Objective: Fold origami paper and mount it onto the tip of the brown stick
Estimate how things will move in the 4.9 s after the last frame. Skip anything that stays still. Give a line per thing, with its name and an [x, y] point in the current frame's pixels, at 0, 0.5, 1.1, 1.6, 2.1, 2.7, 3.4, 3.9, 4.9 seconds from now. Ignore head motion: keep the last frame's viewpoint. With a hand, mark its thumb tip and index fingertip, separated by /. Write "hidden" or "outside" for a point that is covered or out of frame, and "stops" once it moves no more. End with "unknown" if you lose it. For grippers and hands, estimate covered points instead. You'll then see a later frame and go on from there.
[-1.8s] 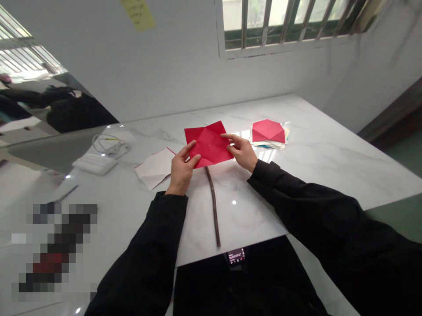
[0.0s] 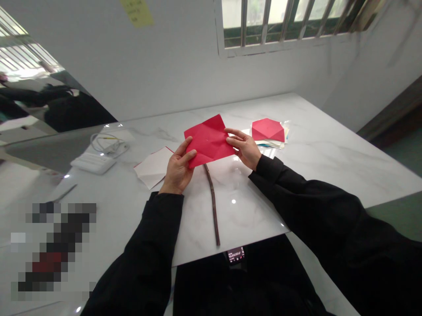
creased red origami paper: [208, 141] [203, 145] [102, 121] [157, 161] [156, 166] stops
creased red origami paper: [268, 130] [268, 130] [268, 130] [268, 130] [268, 130] [268, 130] [268, 130] [267, 130] [272, 118]
left hand: [197, 150]/[192, 138] [194, 148]/[198, 143] [125, 135]/[99, 111] [180, 165]/[167, 156] [196, 158]/[193, 146] [201, 155]/[202, 148] [199, 157]/[203, 152] stops
right hand: [225, 139]/[225, 131] [222, 143]/[222, 135] [232, 134]/[231, 129] [262, 122]/[260, 116] [254, 137]/[256, 125] [258, 134]/[256, 132] [255, 137]/[257, 132] [257, 135]/[256, 133] [269, 115]/[267, 114]

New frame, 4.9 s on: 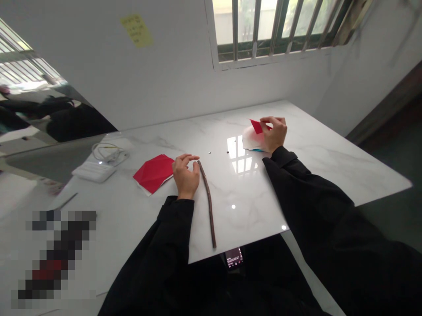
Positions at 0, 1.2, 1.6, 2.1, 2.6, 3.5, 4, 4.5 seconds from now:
creased red origami paper: [260, 127] [208, 164] [206, 165] [210, 156] [207, 161] [214, 158] [220, 150] [219, 151]
left hand: [194, 164]/[199, 159] [205, 157]/[204, 157] [200, 155]/[203, 156] [203, 157]/[207, 154] [209, 161]/[207, 158] [208, 159]/[207, 157] [218, 165]/[213, 162] [215, 163]/[204, 150]
right hand: [263, 122]/[260, 121] [214, 152]/[216, 149] [209, 161]/[211, 163] [214, 153]/[217, 156] [211, 158]/[216, 160] [213, 156]/[216, 159] [218, 150]/[220, 154] [216, 154]/[218, 157]

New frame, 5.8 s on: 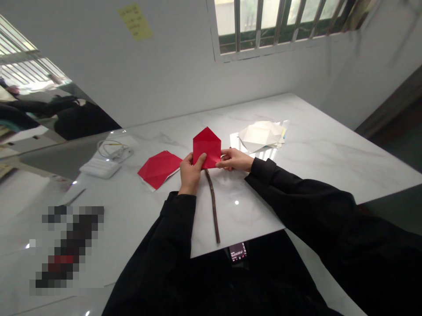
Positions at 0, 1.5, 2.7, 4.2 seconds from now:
left hand: [207, 152]/[203, 152] [209, 153]/[205, 150] [206, 151]/[201, 146] [214, 155]/[196, 141]
right hand: [214, 167]/[215, 162] [211, 157]/[222, 164] [210, 161]/[219, 165] [211, 153]/[215, 160]

